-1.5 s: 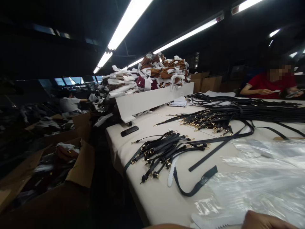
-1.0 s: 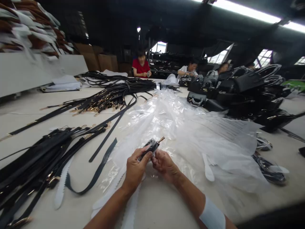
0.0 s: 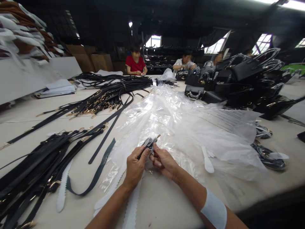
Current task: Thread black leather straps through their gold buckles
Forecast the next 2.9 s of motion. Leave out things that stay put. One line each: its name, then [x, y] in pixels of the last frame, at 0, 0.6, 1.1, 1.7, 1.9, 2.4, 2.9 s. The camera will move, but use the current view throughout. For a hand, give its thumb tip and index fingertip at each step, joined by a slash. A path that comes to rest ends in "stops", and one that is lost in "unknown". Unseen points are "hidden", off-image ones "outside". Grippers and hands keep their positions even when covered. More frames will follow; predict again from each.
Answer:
coiled black strap bundle: [148, 146] [142, 144] [147, 149] [145, 151] [146, 152] [148, 153] [147, 156]
left hand: [148, 150]/[149, 149] [145, 148]/[143, 146] [151, 152]/[149, 149] [140, 148]/[142, 150] [142, 149]/[144, 151] [146, 150]/[149, 153] [146, 150]/[147, 150]
right hand: [153, 146]/[152, 156] [153, 152]/[149, 147] [153, 149]/[149, 149] [147, 151]/[144, 150] [147, 150]/[146, 151] [150, 150]/[152, 152] [147, 151]/[148, 150]

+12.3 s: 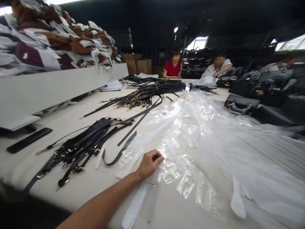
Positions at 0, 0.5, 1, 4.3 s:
left hand: [164, 157]/[163, 160] [156, 152]/[156, 154] [118, 132]/[120, 128] outside

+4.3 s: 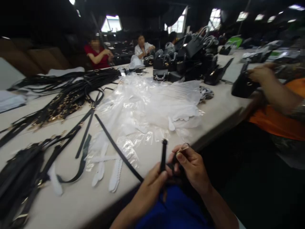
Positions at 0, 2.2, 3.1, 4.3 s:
short black strap with gold buckle: [164, 159] [140, 167] [123, 140] [116, 146]
long black leather strap: [129, 165] [125, 163] [160, 138] [137, 137]
left hand: [165, 172]/[170, 175] [123, 166]/[136, 160] [114, 113]/[126, 117] [123, 127]/[128, 131]
right hand: [180, 151]/[176, 149] [196, 147]/[194, 145] [153, 126]/[150, 128] [124, 120]/[121, 120]

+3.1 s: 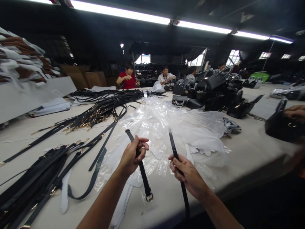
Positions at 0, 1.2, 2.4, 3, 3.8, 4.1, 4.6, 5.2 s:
short black strap with gold buckle: [142, 167] [131, 170] [128, 154] [144, 143] [147, 144] [145, 142] [148, 147] [120, 130]
long black leather strap: [181, 175] [155, 165] [154, 164] [167, 160] [172, 165] [171, 164] [170, 162] [163, 156]
left hand: [139, 135]/[148, 141] [142, 149]/[145, 155] [138, 149]/[136, 146] [131, 147]/[136, 149] [130, 151]/[137, 147] [125, 149]/[131, 144] [129, 159]/[136, 151] [120, 152]/[118, 147]
right hand: [174, 157]/[170, 158] [144, 143]/[141, 142] [147, 141]/[145, 141] [163, 130]/[164, 131] [167, 130]/[169, 130] [166, 129]/[169, 130] [166, 129]/[167, 130] [161, 128]/[157, 130]

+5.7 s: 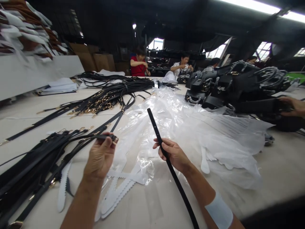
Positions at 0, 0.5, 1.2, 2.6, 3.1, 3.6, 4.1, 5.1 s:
short black strap with gold buckle: [93, 137] [106, 146] [104, 147] [114, 160] [104, 164] [98, 168] [112, 165] [105, 166]
long black leather strap: [170, 165] [160, 174] [158, 173] [166, 182] [158, 174] [151, 158] [154, 160] [148, 155]
left hand: [112, 137]/[107, 134] [122, 140]/[123, 138] [121, 140]/[122, 137] [148, 155]/[147, 153] [136, 144]/[137, 142] [125, 140]/[128, 136] [146, 150]/[147, 147] [132, 145]/[135, 141]
right hand: [162, 143]/[156, 140] [150, 153]/[147, 157] [147, 158]/[143, 165] [153, 153]/[148, 148] [151, 159]/[142, 154] [153, 156]/[148, 158] [154, 153]/[150, 153] [156, 156]/[154, 157]

